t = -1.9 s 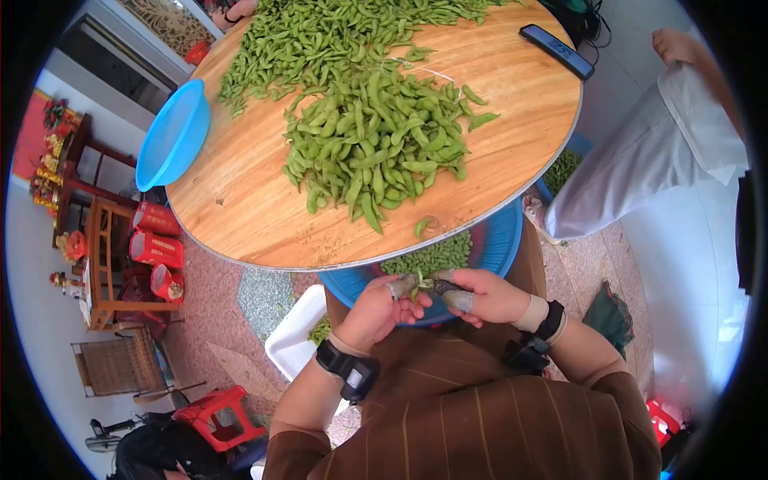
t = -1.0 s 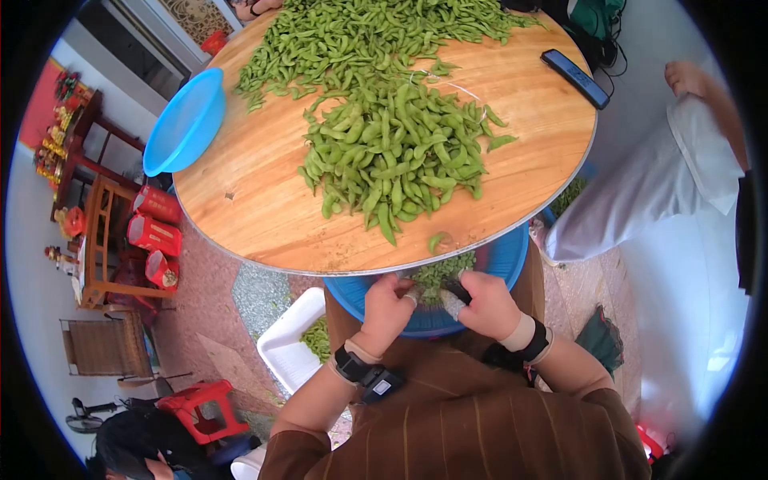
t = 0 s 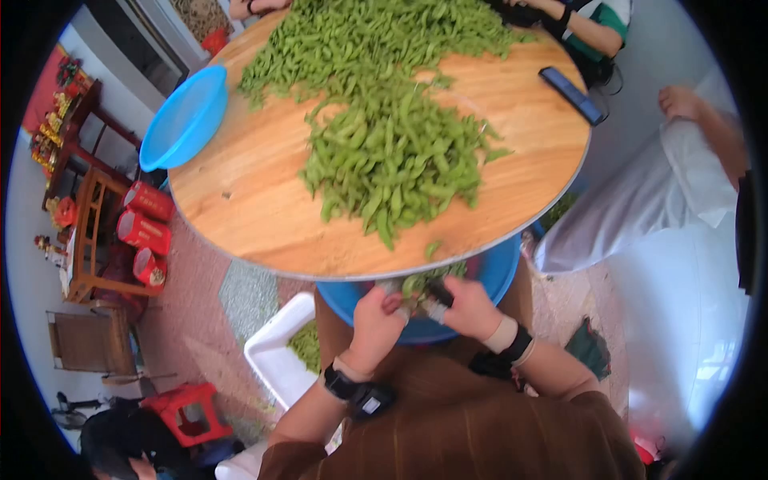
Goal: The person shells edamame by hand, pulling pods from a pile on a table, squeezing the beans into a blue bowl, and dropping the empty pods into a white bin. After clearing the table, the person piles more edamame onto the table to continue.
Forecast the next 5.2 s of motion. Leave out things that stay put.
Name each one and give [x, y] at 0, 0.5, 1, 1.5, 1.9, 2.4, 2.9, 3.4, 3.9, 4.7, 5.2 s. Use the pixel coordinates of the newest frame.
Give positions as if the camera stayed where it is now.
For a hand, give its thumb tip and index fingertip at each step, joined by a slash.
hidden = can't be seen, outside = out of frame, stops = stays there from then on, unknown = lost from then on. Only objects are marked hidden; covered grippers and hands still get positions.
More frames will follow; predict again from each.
small black shelling tool: [440, 293] [448, 289] [456, 289] [493, 297] [459, 308] [453, 311] [443, 302] [444, 299] [444, 292] [458, 276] [525, 279]
green edamame pod: [413, 290] [390, 304] hidden hidden hidden hidden hidden hidden hidden hidden hidden
short curved edamame pod: [432, 248] [432, 248] [432, 248] [436, 269] [426, 289] [431, 307] [423, 300] [422, 294] [424, 292] [420, 305] [301, 332]
left hand: [406, 310]/[407, 290] [379, 315]/[381, 294] [399, 304]/[395, 283] [431, 285]/[437, 268] [426, 308]/[422, 282] [426, 316]/[431, 294] [421, 311]/[420, 292] [414, 301]/[416, 304] [416, 287]/[422, 296] [414, 291]/[422, 303] [296, 337]/[286, 338]
right hand: [424, 305]/[441, 293] [442, 307]/[449, 294] [452, 302]/[459, 292] [488, 314]/[478, 278] [458, 323]/[440, 290] [454, 323]/[438, 320] [439, 320]/[429, 315] [440, 308]/[425, 289] [439, 309]/[434, 279] [447, 287]/[456, 287] [516, 288]/[511, 287]

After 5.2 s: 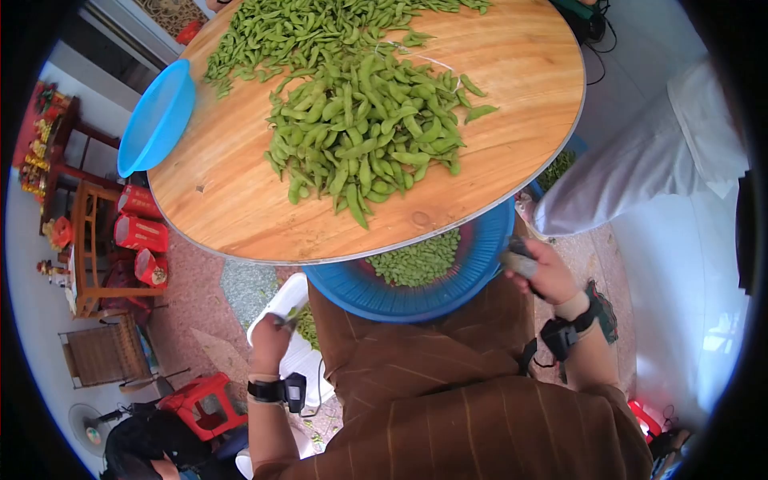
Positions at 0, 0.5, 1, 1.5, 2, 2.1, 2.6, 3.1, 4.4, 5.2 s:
blue plastic colander bowl: [412, 254] [412, 255] [404, 268] stops
small black shelling tool: [520, 250] [581, 263] [504, 193] [450, 224] [477, 289] [468, 293] [445, 289] [440, 304] [419, 275] [438, 273]
green edamame pod: hidden hidden hidden [414, 228] [437, 282] [436, 282] [410, 279] [417, 308] [407, 288] [421, 295]
left hand: [289, 322]/[279, 323] [342, 282]/[329, 278] [342, 306]/[325, 299] [362, 318]/[353, 295] [426, 312]/[438, 300] [428, 311]/[438, 299] [397, 304]/[408, 291] [398, 323]/[399, 314] [401, 301]/[407, 300] [413, 309]/[420, 312]
right hand: [510, 260]/[505, 259] [579, 264]/[585, 263] [494, 204]/[494, 180] [450, 239]/[436, 220] [474, 312]/[460, 282] [471, 317]/[453, 283] [458, 314]/[423, 281] [439, 322]/[413, 296] [420, 292]/[427, 275] [424, 291]/[437, 293]

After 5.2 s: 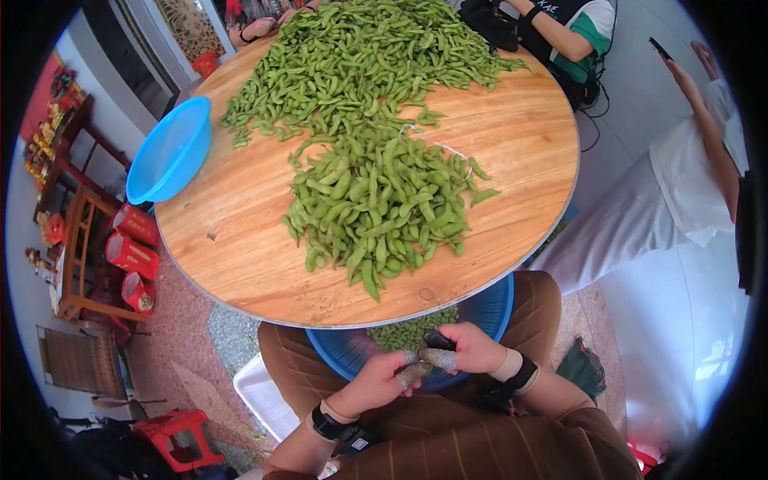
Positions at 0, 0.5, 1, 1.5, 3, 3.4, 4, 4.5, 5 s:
small black shelling tool: [439, 341] [442, 351] [508, 204] [497, 322] [434, 341] [443, 336] [437, 340] [426, 351] [425, 349]
green edamame pod: [422, 360] [393, 357] hidden hidden hidden hidden hidden hidden hidden
green edamame pod: [484, 196] [484, 196] [481, 203] [463, 319] [416, 338] [412, 330] [420, 349] [411, 358] [345, 362]
left hand: [414, 372]/[420, 374] [378, 373]/[388, 371] [296, 378]/[283, 373] [435, 335]/[442, 339] [404, 353]/[404, 344] [398, 349]/[408, 349] [401, 369]/[421, 364] [392, 375]/[409, 373] [322, 382]/[336, 363]
right hand: [426, 356]/[437, 358] [445, 360]/[444, 348] [505, 214]/[512, 205] [490, 329]/[480, 312] [429, 350]/[420, 350] [435, 352]/[432, 349] [437, 354]/[444, 340] [430, 362]/[430, 349] [431, 361]/[423, 345]

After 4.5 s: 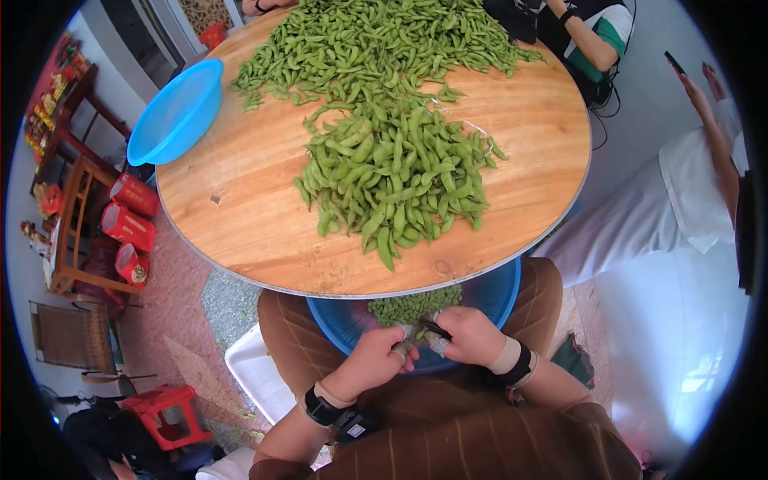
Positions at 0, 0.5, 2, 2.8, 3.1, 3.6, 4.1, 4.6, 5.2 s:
small black shelling tool: [434, 329] [437, 325] [468, 312] [454, 320] [439, 331] [421, 340] [420, 269] [458, 303] [447, 303]
green edamame pod: [418, 336] [350, 337] hidden hidden hidden hidden hidden hidden hidden
green edamame pod: hidden hidden [441, 303] [423, 330] [421, 351] [391, 349] hidden hidden hidden
long green edamame pod: [385, 251] [385, 251] [385, 251] [385, 251] [385, 251] [385, 251] [385, 263] [428, 298] [417, 299]
left hand: [399, 353]/[416, 351] [325, 357]/[342, 338] [419, 324]/[433, 307] [406, 334]/[420, 341] [412, 348]/[421, 357] [375, 359]/[384, 368] [305, 352]/[304, 342] [408, 314]/[419, 320] [408, 323]/[416, 301]
right hand: [437, 341]/[439, 327] [442, 338]/[435, 321] [464, 326]/[442, 295] [434, 334]/[429, 312] [425, 356]/[428, 337] [431, 348]/[421, 331] [404, 286]/[412, 267] [459, 323]/[446, 293] [444, 319]/[430, 317]

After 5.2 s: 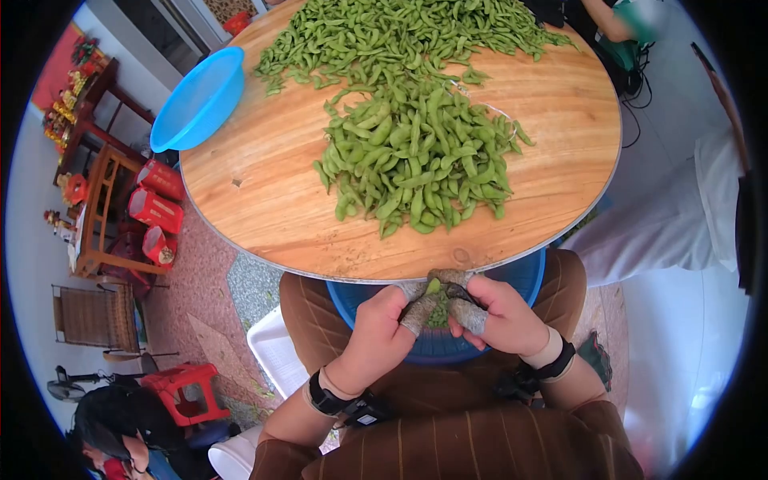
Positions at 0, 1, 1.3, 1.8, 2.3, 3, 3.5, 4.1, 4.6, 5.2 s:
small black shelling tool: [462, 294] [471, 316] [457, 314] [454, 321] [456, 323] [485, 150] [457, 312] [470, 299] [473, 309] [481, 300]
long green edamame pod: [433, 288] [442, 315] [440, 326] [432, 334] [434, 345] hidden hidden hidden hidden hidden
green edamame pod: hidden hidden hidden hidden hidden hidden [446, 263] [440, 288] [449, 312] [451, 318]
left hand: [421, 312]/[431, 290] [431, 326]/[443, 333] [435, 335]/[445, 336] [427, 333]/[434, 331] [425, 363]/[434, 367] [342, 333]/[332, 319] [432, 283]/[447, 271] [425, 305]/[440, 298] [429, 328]/[443, 319] [430, 316]/[453, 330]
right hand: [457, 311]/[444, 307] [466, 328]/[448, 325] [457, 329]/[459, 309] [438, 336]/[450, 320] [437, 344]/[436, 330] [469, 163]/[487, 161] [462, 315]/[468, 303] [463, 324]/[457, 293] [470, 327]/[445, 307] [461, 319]/[452, 309]

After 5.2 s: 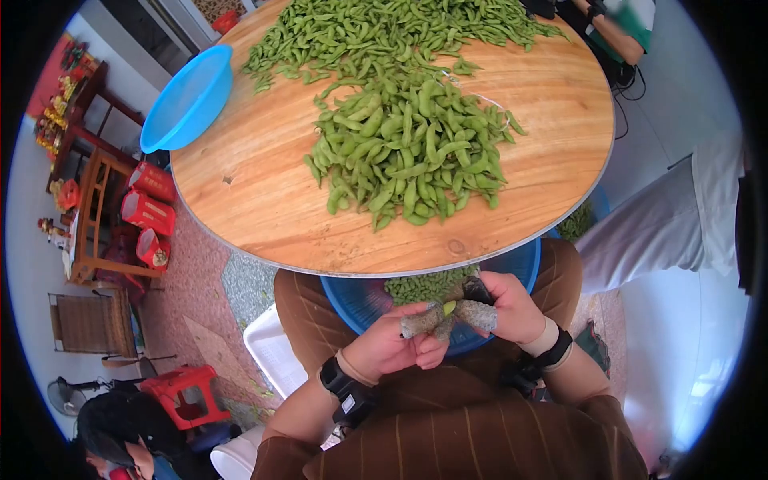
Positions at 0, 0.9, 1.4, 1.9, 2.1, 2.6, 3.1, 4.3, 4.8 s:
small black shelling tool: [478, 290] [469, 300] [465, 289] [466, 324] [460, 307] [453, 271] [493, 175] [481, 284] [477, 293]
green edamame pod: [449, 310] [447, 323] [454, 322] [432, 317] [416, 322] [337, 315] hidden hidden hidden
green edamame pod: hidden hidden hidden hidden hidden hidden [473, 160] [447, 278] [446, 284]
left hand: [427, 309]/[450, 322] [447, 332]/[450, 327] [448, 328]/[454, 337] [408, 324]/[422, 333] [392, 330]/[402, 339] [327, 328]/[342, 334] [280, 324]/[277, 318] [430, 304]/[437, 282] [429, 309]/[435, 288]
right hand: [458, 310]/[449, 301] [451, 321]/[464, 319] [449, 307]/[451, 309] [447, 306]/[444, 326] [441, 318]/[453, 324] [422, 287]/[429, 271] [473, 180]/[484, 167] [479, 303]/[459, 290] [473, 312]/[463, 309]

